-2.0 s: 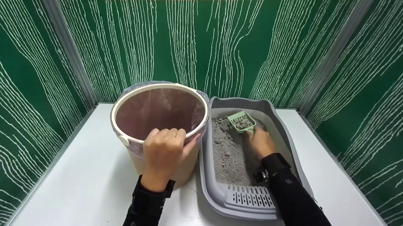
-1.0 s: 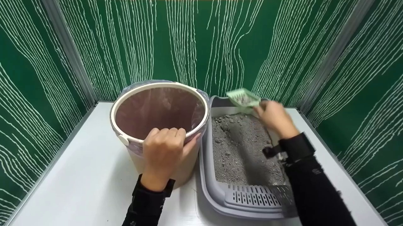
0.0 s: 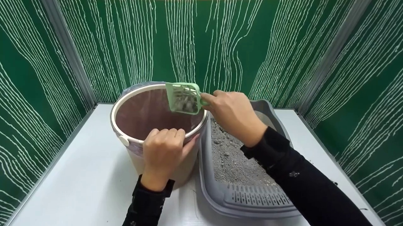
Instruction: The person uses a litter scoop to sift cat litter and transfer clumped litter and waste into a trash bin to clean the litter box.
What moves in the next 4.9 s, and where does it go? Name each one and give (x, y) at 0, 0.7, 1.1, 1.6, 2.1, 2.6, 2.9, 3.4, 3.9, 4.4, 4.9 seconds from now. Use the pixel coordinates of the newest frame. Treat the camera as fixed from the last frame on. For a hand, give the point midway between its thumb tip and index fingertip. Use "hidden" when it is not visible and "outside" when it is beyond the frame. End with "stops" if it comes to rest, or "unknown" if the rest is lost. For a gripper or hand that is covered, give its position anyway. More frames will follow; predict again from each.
green slotted litter scoop: (184, 99) (183, 103) (223, 83) (237, 152) (232, 173) (224, 157) (223, 153) (224, 148) (225, 142) (225, 131) (231, 125)
right hand: (210, 103) (212, 105) (248, 98) (260, 148) (259, 169) (249, 160) (246, 155) (238, 153) (238, 146) (240, 141) (248, 137)

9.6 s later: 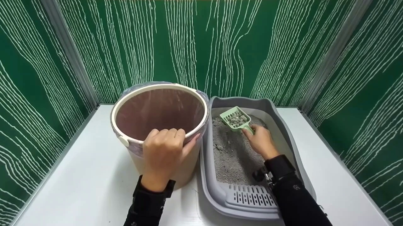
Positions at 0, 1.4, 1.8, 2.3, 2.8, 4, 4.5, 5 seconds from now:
green slotted litter scoop: (236, 119) (185, 97) (176, 102) (201, 77) (229, 155) hidden (218, 143) (220, 128)
right hand: (253, 129) (210, 104) (206, 107) (227, 89) (244, 151) unknown

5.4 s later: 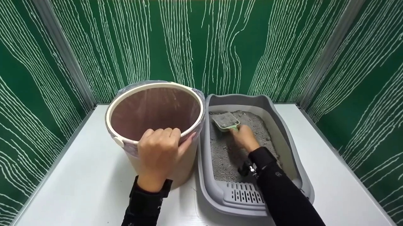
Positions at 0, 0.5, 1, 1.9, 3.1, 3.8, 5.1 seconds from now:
green slotted litter scoop: (225, 121) (223, 120) (226, 118) (227, 118) (227, 115) (228, 114) (187, 88)
right hand: (240, 130) (242, 129) (243, 126) (244, 126) (244, 124) (246, 122) (211, 92)

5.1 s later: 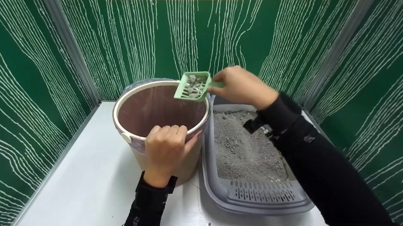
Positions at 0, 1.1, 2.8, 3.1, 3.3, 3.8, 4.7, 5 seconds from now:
green slotted litter scoop: (193, 87) (222, 66) hidden (258, 137) (258, 136) (260, 133) (258, 116) (255, 116)
right hand: (217, 91) (248, 80) unknown

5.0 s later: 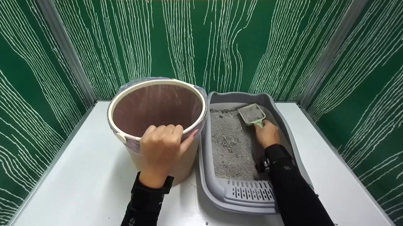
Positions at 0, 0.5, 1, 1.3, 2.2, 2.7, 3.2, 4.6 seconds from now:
green slotted litter scoop: (252, 114) (251, 111) (248, 111) (248, 112) (247, 112) (247, 111) (247, 101) (170, 97)
right hand: (267, 123) (266, 122) (263, 123) (264, 121) (263, 121) (262, 122) (264, 108) (201, 102)

